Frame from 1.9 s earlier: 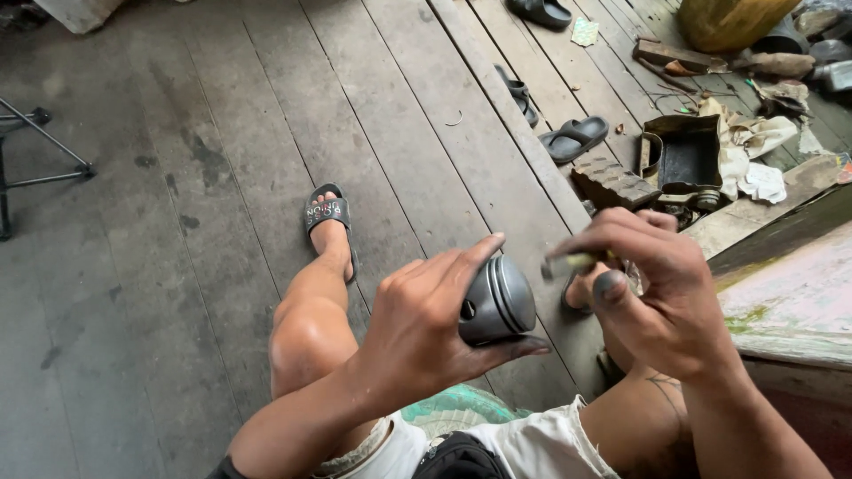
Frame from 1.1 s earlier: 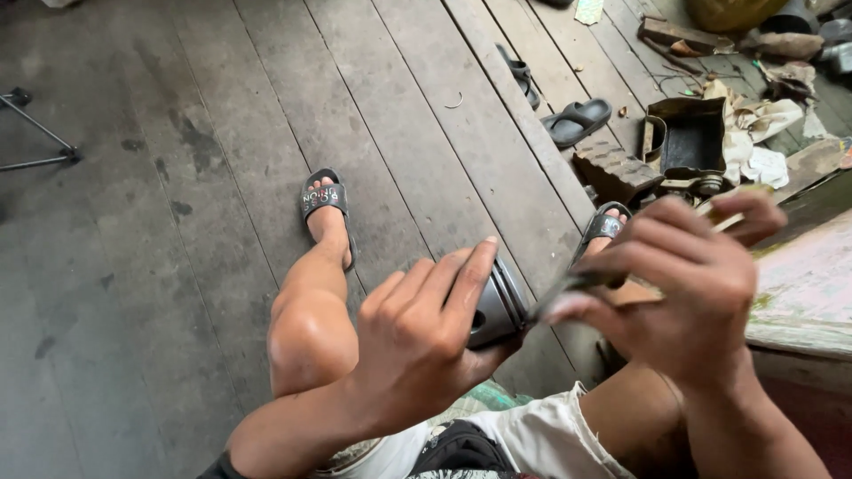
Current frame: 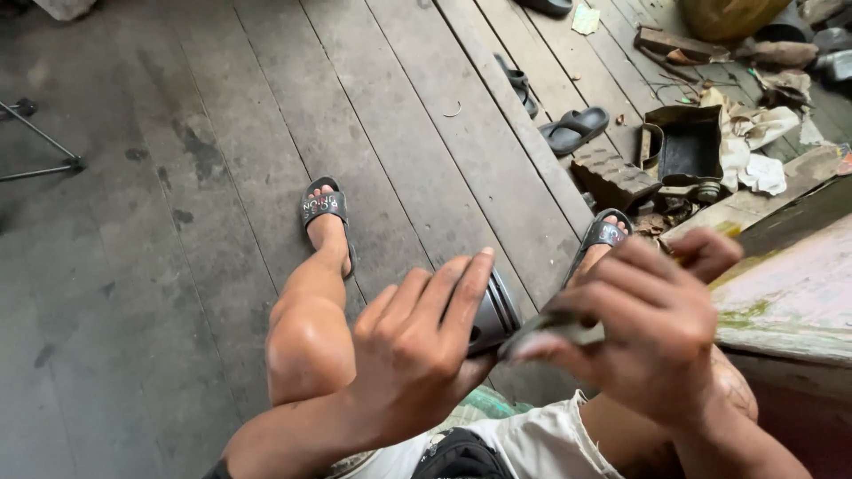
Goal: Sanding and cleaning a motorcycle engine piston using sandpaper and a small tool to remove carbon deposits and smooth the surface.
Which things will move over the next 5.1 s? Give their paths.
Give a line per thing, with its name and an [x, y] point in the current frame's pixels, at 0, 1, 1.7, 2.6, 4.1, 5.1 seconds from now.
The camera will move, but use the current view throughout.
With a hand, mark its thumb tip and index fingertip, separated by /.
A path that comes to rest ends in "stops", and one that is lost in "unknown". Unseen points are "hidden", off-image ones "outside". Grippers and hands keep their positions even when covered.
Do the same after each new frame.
gray metal engine piston: [486, 315] [488, 318] [491, 323] [493, 322] [493, 331] [493, 330]
yellowish stick tool wrapped in sandpaper: [586, 307] [577, 324] [585, 305] [595, 296] [593, 330] [585, 353]
left hand: [506, 331]/[484, 247] [517, 334]/[480, 249] [517, 334]/[500, 259] [514, 339]/[504, 266] [517, 358]/[512, 273] [515, 366]/[513, 274]
right hand: [503, 347]/[553, 322] [507, 354]/[549, 332] [520, 343]/[557, 322] [526, 326]/[567, 312] [526, 369]/[564, 337] [495, 409]/[555, 370]

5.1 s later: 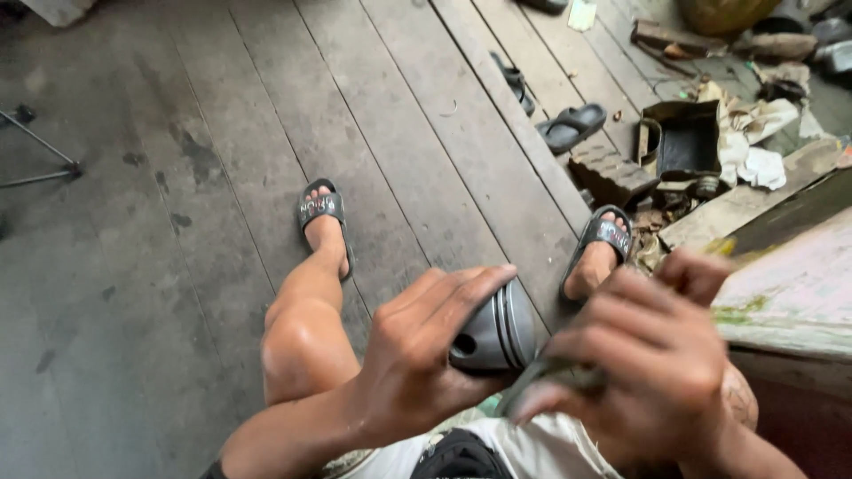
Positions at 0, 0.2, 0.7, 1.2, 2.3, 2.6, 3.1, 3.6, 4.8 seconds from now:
yellowish stick tool wrapped in sandpaper: [583, 351] [591, 342] [579, 356] [587, 348] [579, 345] [592, 328] [604, 316] [587, 353] [603, 304]
left hand: [514, 365]/[510, 272] [515, 370]/[512, 272] [513, 367]/[510, 276] [518, 362]/[509, 269] [516, 354]/[507, 271] [515, 350]/[503, 265] [518, 350]/[505, 266] [507, 358]/[513, 271] [481, 316]/[514, 275]
right hand: [493, 407]/[554, 368] [503, 391]/[565, 355] [499, 404]/[547, 365] [502, 396]/[550, 355] [498, 397]/[554, 352] [522, 372]/[564, 340] [529, 349]/[579, 329] [501, 402]/[559, 367] [540, 341]/[590, 316]

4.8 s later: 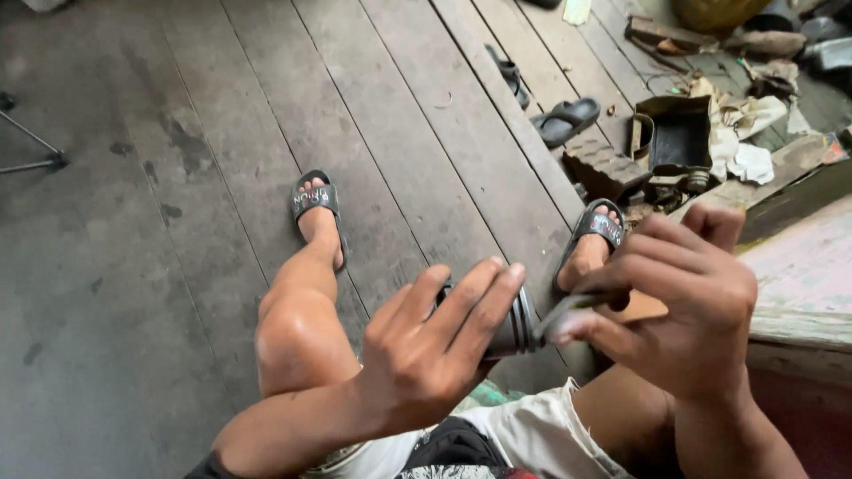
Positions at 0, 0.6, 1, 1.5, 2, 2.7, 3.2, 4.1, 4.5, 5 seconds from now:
yellowish stick tool wrapped in sandpaper: [599, 294] [578, 338] [571, 341] [592, 334] [594, 332] [574, 356] [593, 332] [593, 329] [585, 347] [596, 311]
left hand: [478, 305]/[513, 264] [489, 315]/[512, 260] [490, 324]/[510, 263] [497, 347]/[513, 264] [509, 348]/[506, 262] [500, 346]/[513, 269] [491, 306]/[521, 280] [501, 305]/[533, 287] [496, 308]/[527, 283] [494, 309]/[528, 285]
right hand: [536, 330]/[585, 306] [508, 386]/[553, 349] [509, 389]/[555, 348] [516, 371]/[567, 340] [519, 362]/[569, 333] [496, 402]/[555, 362] [527, 376]/[569, 345] [529, 368]/[574, 344] [510, 391]/[560, 353] [531, 346]/[571, 332]

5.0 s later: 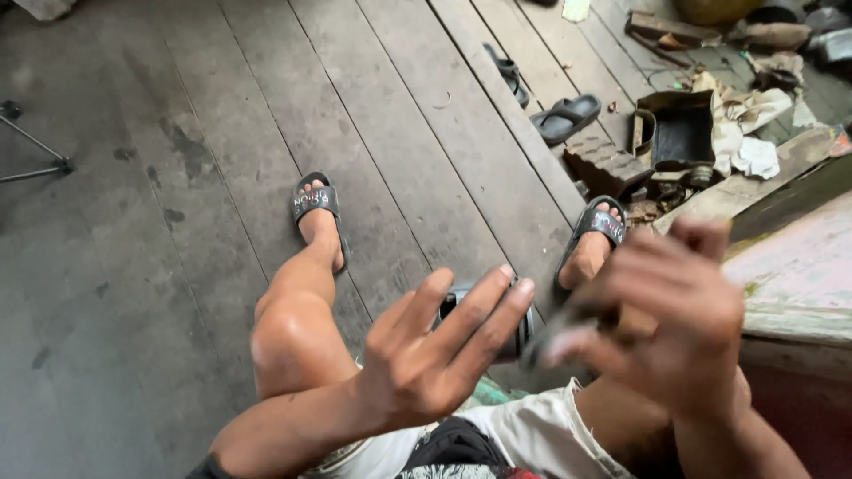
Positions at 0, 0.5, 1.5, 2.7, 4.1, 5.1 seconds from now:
yellowish stick tool wrapped in sandpaper: [592, 305] [590, 290] [582, 335] [571, 356] [583, 340] [582, 322]
left hand: [490, 305]/[523, 281] [491, 307]/[521, 276] [507, 337]/[511, 269] [508, 354]/[505, 264] [504, 368]/[501, 266] [509, 380]/[506, 285]
right hand: [528, 341]/[568, 327] [524, 320]/[567, 296] [500, 378]/[556, 347] [494, 395]/[548, 359] [506, 366]/[559, 341] [516, 358]/[559, 326]

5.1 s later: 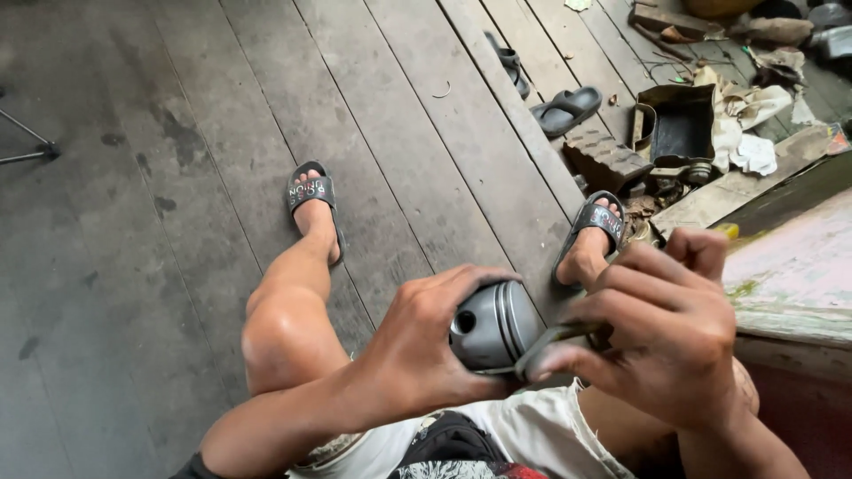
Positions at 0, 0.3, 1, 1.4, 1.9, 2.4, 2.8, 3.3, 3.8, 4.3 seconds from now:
gray metal engine piston: [494, 326] [496, 323] [500, 324] [497, 324] [497, 320] [507, 324] [511, 333] [517, 331] [510, 335] [509, 329]
yellowish stick tool wrapped in sandpaper: [591, 323] [586, 331] [602, 329] [595, 345] [615, 311] [597, 343] [609, 328] [587, 355] [616, 310] [596, 340]
left hand: [514, 380]/[514, 283] [514, 370]/[513, 291] [513, 371]/[518, 268] [513, 373]/[516, 270] [516, 367]/[513, 264] [523, 359]/[513, 264] [498, 329]/[516, 269] [494, 319]/[521, 273] [499, 321]/[532, 282] [498, 326]/[532, 282]
right hand: [523, 358]/[566, 326] [522, 365]/[559, 335] [528, 357]/[573, 340] [512, 368]/[568, 343] [537, 342]/[599, 322] [518, 372]/[571, 349] [544, 354]/[583, 347] [521, 408]/[570, 367] [554, 348]/[603, 325] [531, 381]/[584, 356]

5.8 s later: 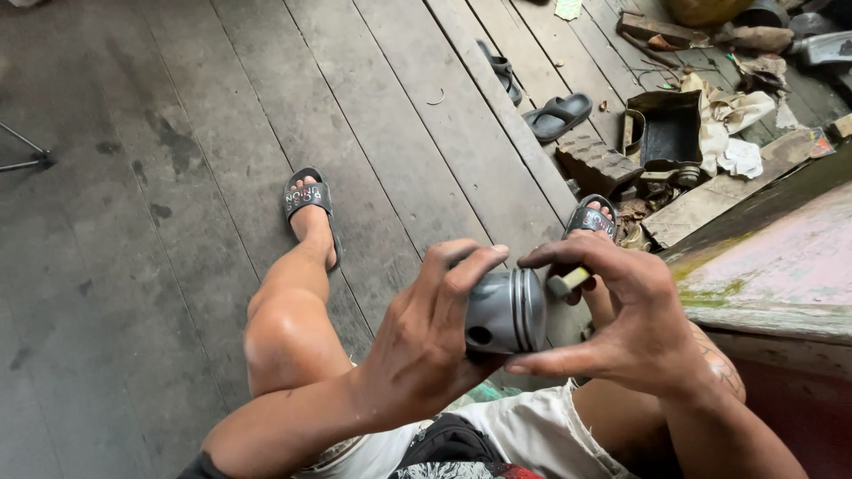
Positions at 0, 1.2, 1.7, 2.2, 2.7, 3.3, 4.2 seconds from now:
gray metal engine piston: [505, 311] [491, 323] [491, 321] [490, 316] [487, 318] stops
yellowish stick tool wrapped in sandpaper: [575, 278] [584, 298] [574, 315] [596, 290] [577, 326] [582, 305] [565, 337]
left hand: [518, 345]/[497, 248] [522, 367]/[503, 261] [510, 358]/[495, 255] [510, 337]/[493, 252] [517, 336]/[494, 252] [512, 333]/[498, 258] [500, 350]/[495, 258]
right hand: [516, 369]/[528, 266] [528, 358]/[577, 323] [511, 380]/[556, 327] [527, 332]/[572, 301] [499, 367]/[551, 337] [528, 344]/[571, 312] [501, 386]/[549, 347]

